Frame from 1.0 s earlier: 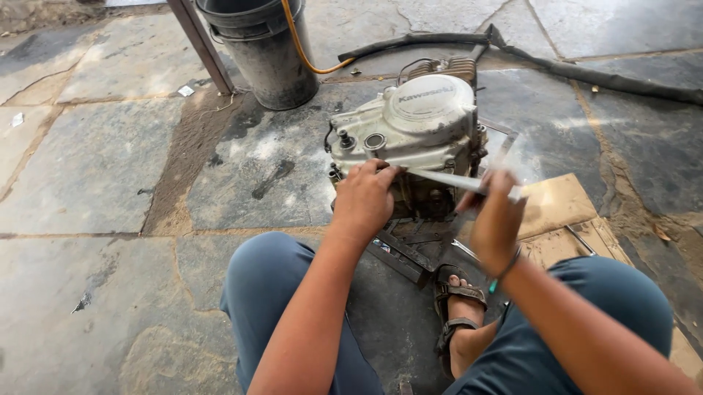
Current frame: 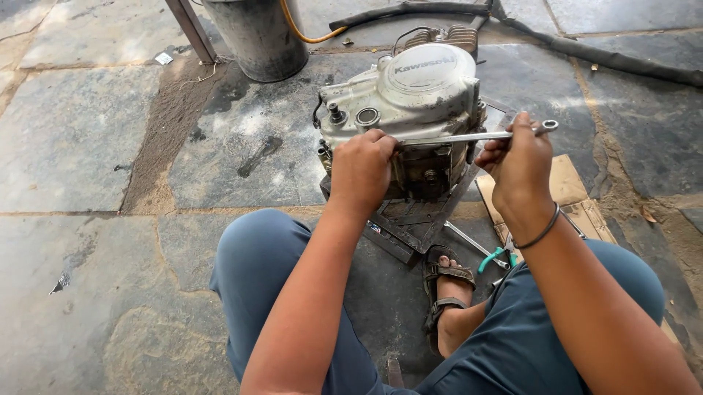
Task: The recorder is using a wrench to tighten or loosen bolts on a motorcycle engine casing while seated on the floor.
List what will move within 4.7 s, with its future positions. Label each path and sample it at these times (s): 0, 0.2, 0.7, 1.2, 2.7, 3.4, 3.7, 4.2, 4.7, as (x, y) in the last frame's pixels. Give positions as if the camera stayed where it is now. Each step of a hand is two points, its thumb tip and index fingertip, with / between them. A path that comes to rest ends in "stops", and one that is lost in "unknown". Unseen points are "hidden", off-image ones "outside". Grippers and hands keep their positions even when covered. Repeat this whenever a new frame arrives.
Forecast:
long silver ring wrench: (472, 137) (473, 136) (398, 204) (467, 148) (471, 159) (469, 138) (399, 199) (460, 157) (482, 137)
left hand: (388, 150)/(393, 146) (380, 157)/(391, 150) (402, 150)/(387, 147) (381, 153)/(385, 138) (390, 152)/(391, 139) (380, 153)/(390, 145) (379, 156)/(388, 149) (385, 153)/(387, 143) (395, 147)/(387, 141)
right hand: (527, 115)/(510, 130) (523, 114)/(509, 130) (378, 255)/(400, 253) (528, 111)/(499, 146) (511, 140)/(471, 168) (506, 114)/(494, 134) (409, 214)/(400, 222) (513, 154)/(487, 160) (531, 114)/(514, 127)

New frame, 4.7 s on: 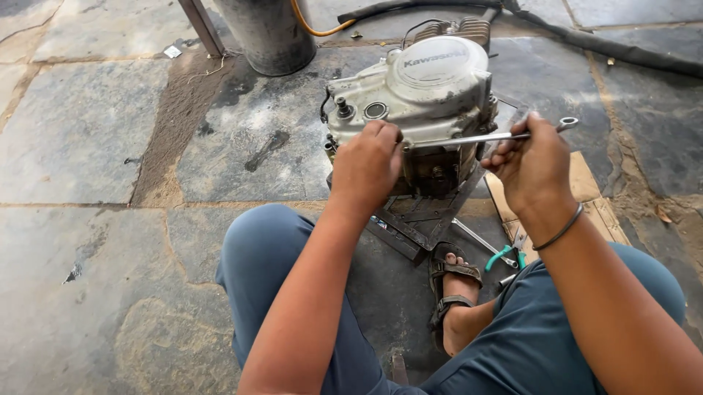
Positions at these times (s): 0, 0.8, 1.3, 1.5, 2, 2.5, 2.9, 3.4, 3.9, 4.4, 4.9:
long silver ring wrench: (488, 137) (482, 132) (483, 135) (483, 135) (387, 202) (357, 216) (313, 164) (310, 189) (359, 176) (410, 137) (461, 155)
left hand: (400, 147)/(392, 141) (400, 144)/(397, 141) (401, 145)/(397, 140) (396, 146)/(397, 139) (396, 149)/(390, 151) (394, 152)/(382, 163) (375, 150)/(374, 155) (376, 154)/(375, 154) (373, 118)/(363, 126) (390, 131)/(372, 124) (382, 159)/(397, 144)
right hand: (537, 114)/(520, 127) (525, 103)/(505, 121) (532, 106)/(523, 116) (539, 107)/(526, 118) (355, 259)/(360, 248) (368, 262)/(360, 234) (394, 226)/(392, 198) (393, 220)/(394, 198) (400, 200)/(408, 177) (427, 162)/(425, 148) (467, 167)/(436, 148)

